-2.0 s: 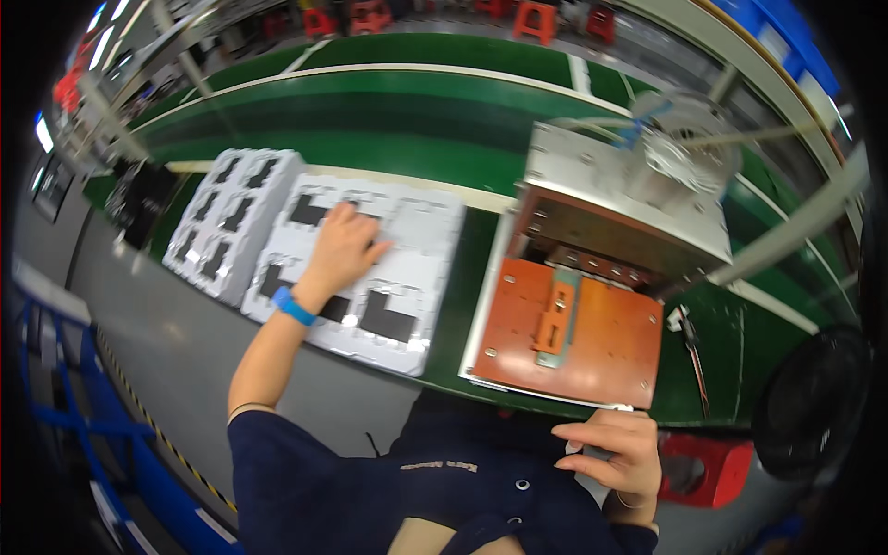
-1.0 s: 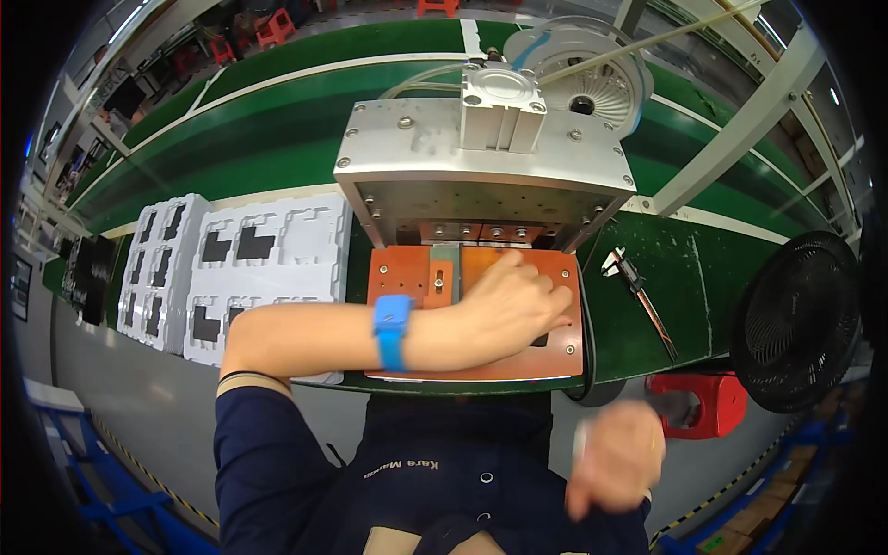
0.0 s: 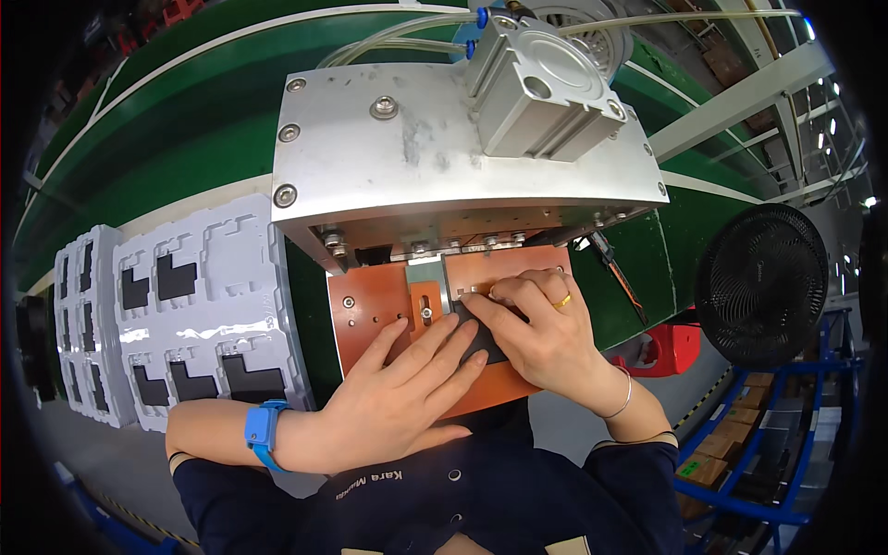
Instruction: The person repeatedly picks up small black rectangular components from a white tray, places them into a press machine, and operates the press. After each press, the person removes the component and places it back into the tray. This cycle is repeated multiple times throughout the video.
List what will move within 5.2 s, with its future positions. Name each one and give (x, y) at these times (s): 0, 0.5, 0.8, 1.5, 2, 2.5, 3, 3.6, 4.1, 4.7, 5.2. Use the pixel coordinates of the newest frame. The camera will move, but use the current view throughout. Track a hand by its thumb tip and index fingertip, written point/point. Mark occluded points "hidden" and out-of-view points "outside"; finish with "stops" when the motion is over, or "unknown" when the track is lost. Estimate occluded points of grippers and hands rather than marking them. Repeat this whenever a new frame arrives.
black L-shaped component: (480, 337) (482, 334) (478, 335) (480, 331) (470, 302) (469, 302) (473, 310) (483, 327) (481, 326) (478, 324) (479, 314)
small white wipe: (486, 304) (480, 297) (483, 290) (490, 272) (496, 284) (494, 282) hidden hidden hidden hidden hidden
left hand: (461, 434)/(474, 359) (462, 432)/(476, 357) (461, 433)/(473, 359) (455, 435)/(467, 359) (456, 443)/(466, 340) (455, 443)/(461, 339) (459, 437)/(461, 338) (459, 434)/(462, 343) (455, 438)/(464, 347) (459, 427)/(461, 339) (458, 423)/(461, 338)
right hand: (494, 322)/(477, 295) (495, 325)/(490, 309) (492, 326)/(479, 298) (492, 320)/(480, 288) (499, 335)/(499, 303) (499, 334)/(496, 300) (499, 334)/(497, 302) (498, 335)/(500, 307) (501, 338)/(500, 304) (496, 333)/(502, 311) (498, 332)/(506, 311)

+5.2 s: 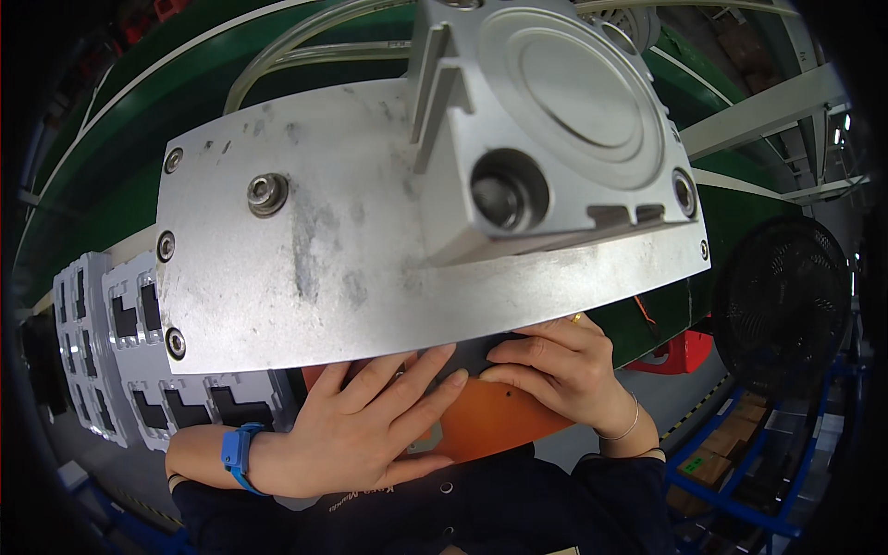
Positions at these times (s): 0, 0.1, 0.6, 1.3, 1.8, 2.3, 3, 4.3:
black L-shaped component: (470, 355) (470, 351) (463, 341) (532, 389) (451, 457) (424, 396) (422, 407) (415, 402)
digital caliper: (642, 307) (642, 307) (642, 307) (642, 307) (642, 307) (632, 271) (556, 412) (548, 419)
left hand: (446, 465)/(450, 382) (445, 465)/(451, 381) (446, 455)/(455, 374) (418, 422)/(442, 392) (468, 455)/(466, 437) (451, 389)/(455, 372) (445, 409)/(450, 389) (441, 399)/(447, 381)
right hand: (491, 377)/(500, 356) (490, 377)/(499, 356) (489, 370)/(501, 348) (531, 383)/(544, 363) (615, 315)/(641, 276) (636, 291)/(645, 277) (553, 396)/(586, 363) (549, 405)/(579, 377)

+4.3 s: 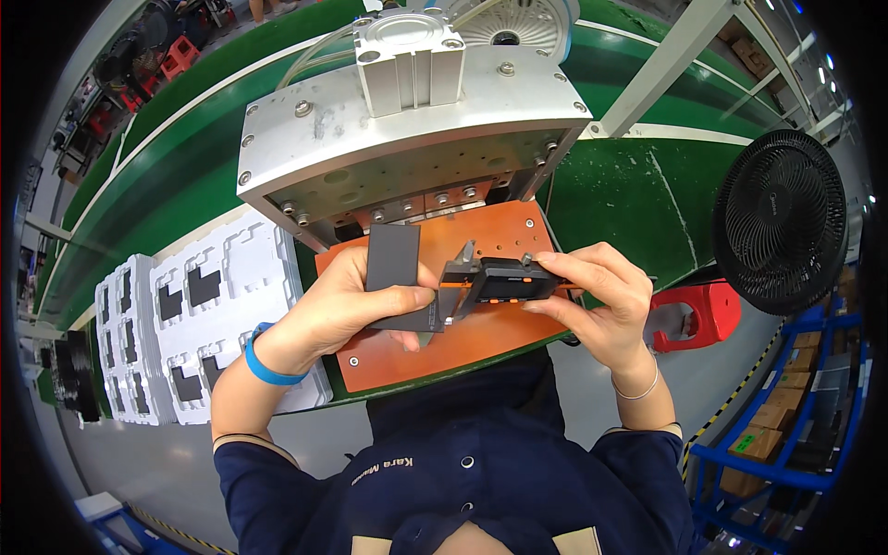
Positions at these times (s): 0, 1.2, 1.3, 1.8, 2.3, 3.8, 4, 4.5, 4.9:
black L-shaped component: (398, 277) (399, 280) (400, 280) (400, 279) (357, 329) hidden (248, 266) stops
black L-shaped component: (203, 287) (203, 287) (203, 287) (203, 287) (203, 287) hidden hidden (464, 290) (473, 301)
digital caliper: (508, 280) (510, 270) (510, 269) (511, 272) (625, 220) (596, 207) stops
small white wipe: hidden hidden hidden hidden hidden hidden (594, 255) (475, 264) (467, 252)
left hand: (426, 291)/(434, 287) (427, 296)/(438, 292) (425, 298)/(436, 293) (426, 294)/(437, 292) (370, 361)/(384, 341) (299, 285)/(276, 288) (512, 331)/(473, 318) (434, 347)/(436, 310) (449, 392)/(446, 310)

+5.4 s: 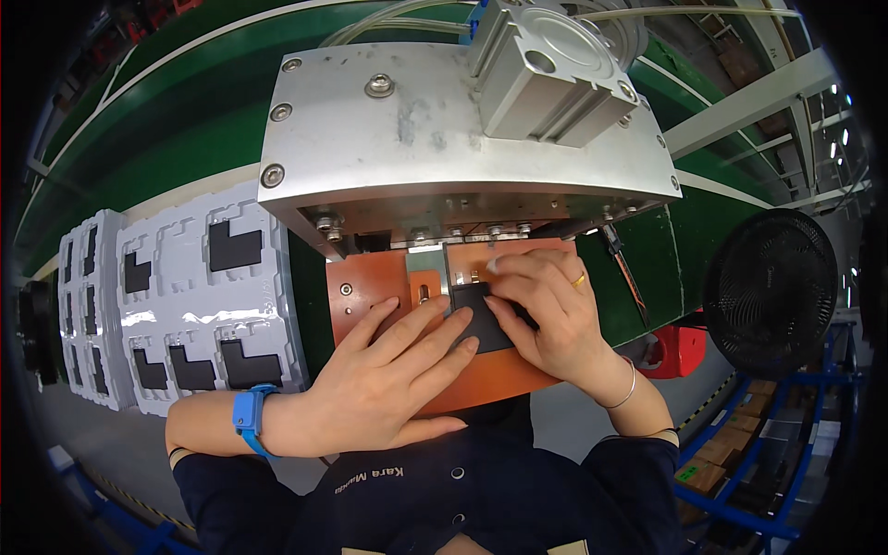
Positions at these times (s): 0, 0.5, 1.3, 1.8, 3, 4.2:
black L-shaped component: (481, 322) (476, 328) (464, 323) (459, 308) (469, 339) (447, 384)
small white wipe: (493, 266) (473, 261) (508, 294) (496, 272) hidden (525, 385)
left hand: (457, 423)/(465, 344) (458, 427)/(465, 350) (445, 427)/(458, 344) (447, 414)/(454, 333) (444, 410)/(455, 339) (467, 377)/(480, 348)
right hand: (497, 303)/(490, 281) (495, 310)/(481, 283) (506, 350)/(509, 313) (500, 325)/(502, 295) (496, 331)/(501, 308) (537, 385)/(539, 388)

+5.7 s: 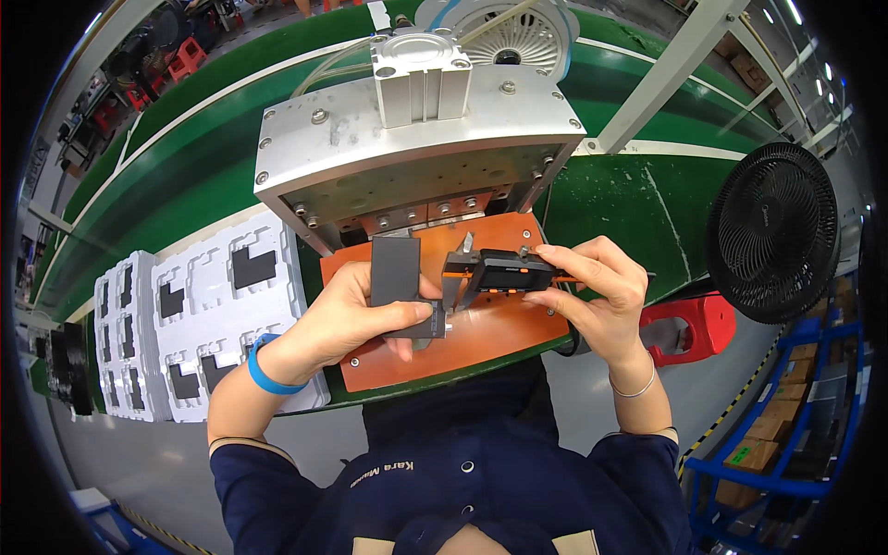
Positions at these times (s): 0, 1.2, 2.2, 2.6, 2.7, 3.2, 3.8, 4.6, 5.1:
black L-shaped component: (402, 287) (399, 287) (200, 281) stops
black L-shaped component: (215, 372) (215, 372) (215, 372) (215, 372) (215, 372) (234, 385) (299, 361) (458, 297) (446, 294)
digital caliper: (509, 272) hidden (616, 218) (605, 226) (605, 225) (603, 233) stops
left hand: (423, 307)/(432, 297) (420, 307)/(427, 294) (198, 298)/(198, 264) (215, 314)/(217, 287) (215, 314)/(216, 290) (242, 347)/(234, 358) (471, 314)/(439, 310) (448, 400)/(454, 323) unknown

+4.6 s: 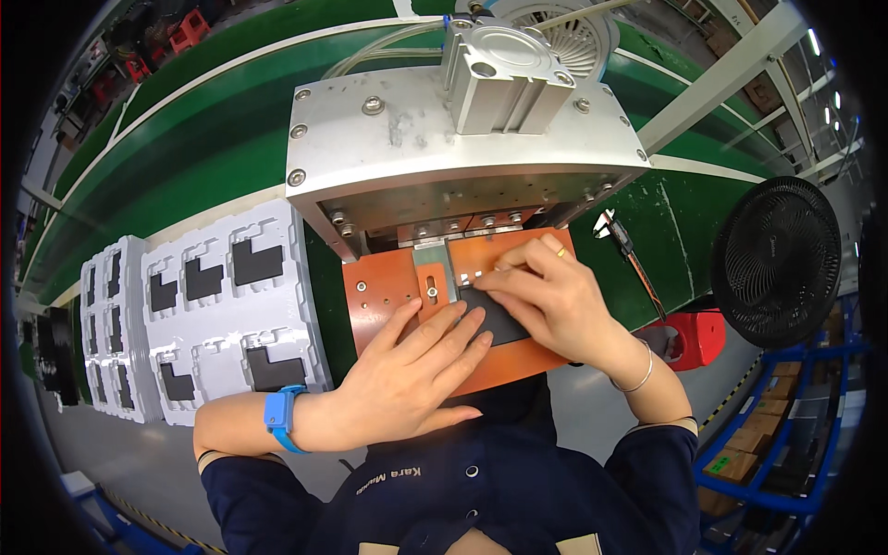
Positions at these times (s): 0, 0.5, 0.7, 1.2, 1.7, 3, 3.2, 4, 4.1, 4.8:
black L-shaped component: (495, 316) (483, 312) (484, 313) (486, 316) (494, 313) (481, 281) (483, 282) (483, 278) (475, 270) (532, 382)
small white wipe: hidden (496, 254) (486, 283) (484, 269) (506, 286) hidden hidden (494, 272) (492, 266) (530, 350)
right hand: (501, 293)/(490, 276) (505, 291)/(489, 271) (503, 304)/(495, 293) (500, 305)/(476, 282) (512, 347)/(507, 299) (503, 313)/(508, 288) (503, 313)/(509, 291) (501, 314)/(511, 292) (500, 310)/(508, 287) (540, 362)/(550, 359)

